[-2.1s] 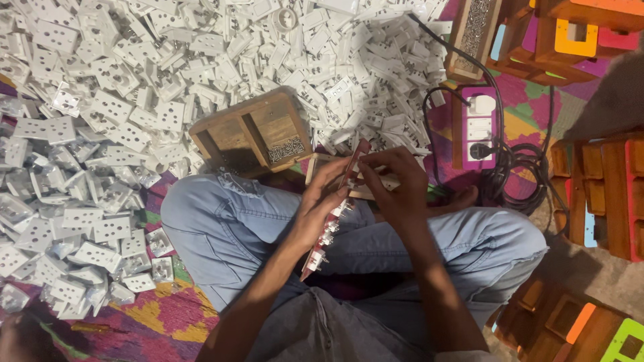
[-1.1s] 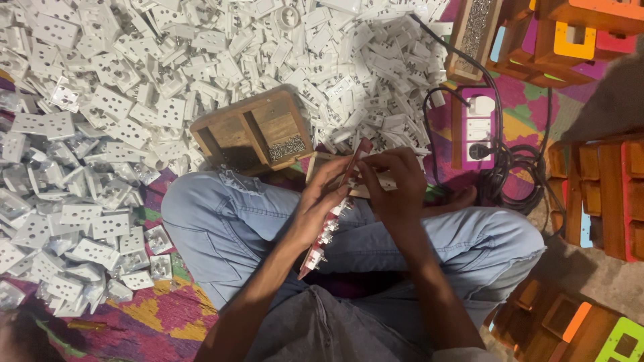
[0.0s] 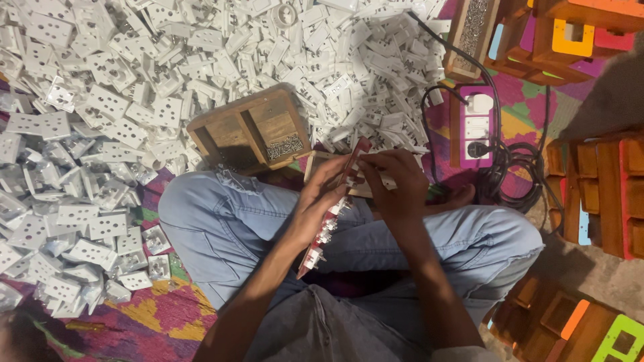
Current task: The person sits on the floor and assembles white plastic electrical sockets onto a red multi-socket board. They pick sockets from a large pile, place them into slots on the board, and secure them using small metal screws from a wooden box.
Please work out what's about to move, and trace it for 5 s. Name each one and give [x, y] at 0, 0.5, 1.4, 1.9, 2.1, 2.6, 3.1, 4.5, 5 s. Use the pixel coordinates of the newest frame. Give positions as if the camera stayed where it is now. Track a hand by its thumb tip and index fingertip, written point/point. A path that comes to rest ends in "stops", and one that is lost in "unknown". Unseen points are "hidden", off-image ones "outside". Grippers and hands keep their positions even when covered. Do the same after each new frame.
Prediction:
right hand: [363, 164]/[366, 156] [361, 160]/[372, 133] [365, 160]/[368, 159] stops

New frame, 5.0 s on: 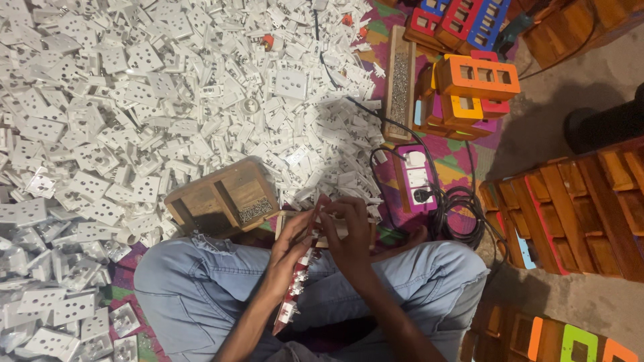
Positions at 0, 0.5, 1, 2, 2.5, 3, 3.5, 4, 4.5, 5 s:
right hand: [323, 215]/[328, 209] [332, 211]/[330, 201] [327, 215]/[334, 196] [327, 214]/[330, 209] [326, 218]/[328, 212] [327, 216]/[331, 207] [326, 218]/[329, 212] stops

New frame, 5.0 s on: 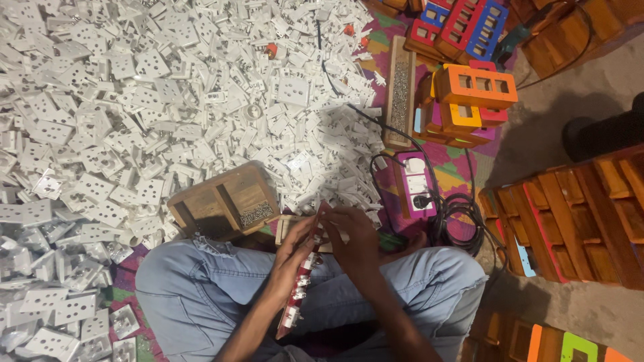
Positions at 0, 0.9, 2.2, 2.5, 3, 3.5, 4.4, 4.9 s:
right hand: [325, 223]/[326, 215] [325, 222]/[336, 221] [328, 222]/[331, 211] [325, 223]/[328, 214] [337, 220]/[337, 217] [338, 222]/[337, 221] stops

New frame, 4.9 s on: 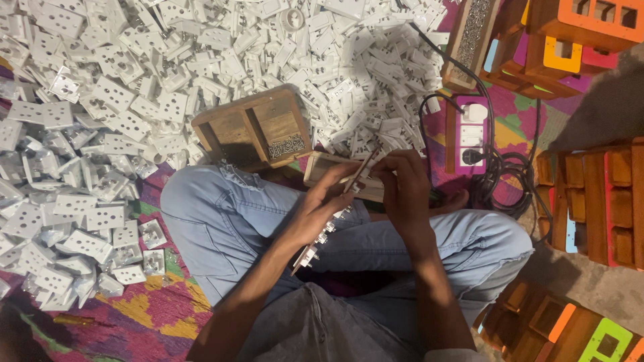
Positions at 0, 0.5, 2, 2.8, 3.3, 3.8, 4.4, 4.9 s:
left hand: [351, 196]/[356, 165] [351, 197]/[357, 167] [350, 195]/[353, 161] [350, 196]/[353, 163] [351, 197]/[356, 164] [352, 199]/[359, 170] [341, 186]/[350, 158] [341, 184]/[348, 156]
right hand: [381, 170]/[381, 167] [378, 171]/[380, 168] [368, 169]/[374, 164] [368, 169]/[375, 165] [371, 167]/[379, 162] [375, 165]/[382, 158] [361, 163]/[366, 155] [362, 162]/[366, 154]

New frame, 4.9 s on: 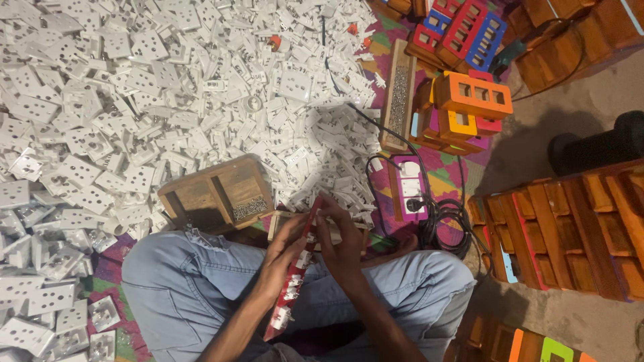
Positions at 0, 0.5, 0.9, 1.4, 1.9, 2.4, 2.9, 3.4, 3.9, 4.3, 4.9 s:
right hand: [319, 219]/[322, 212] [319, 219]/[322, 212] [319, 219]/[322, 212] [319, 218]/[323, 211] [319, 220]/[321, 215] [322, 220]/[329, 217] [321, 218]/[327, 210] [320, 220]/[324, 214] [320, 220]/[324, 214] [321, 222]/[321, 217] [334, 222]/[337, 220]

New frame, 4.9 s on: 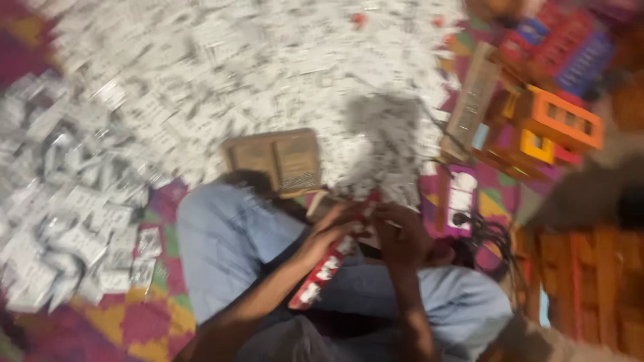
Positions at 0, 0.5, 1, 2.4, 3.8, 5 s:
red socket board with white sockets: [335, 252] [356, 254] [355, 265] [360, 264] [357, 254] [340, 248]
left hand: [349, 227]/[358, 203] [367, 216]/[374, 202] [369, 221]/[380, 212] [365, 222]/[366, 208] [362, 218]/[371, 203] [355, 227]/[359, 208]
right hand: [378, 216]/[383, 215] [361, 181]/[359, 175] [320, 181]/[320, 181] [295, 181]/[298, 177] [364, 180]/[359, 174] [374, 212]/[377, 208]

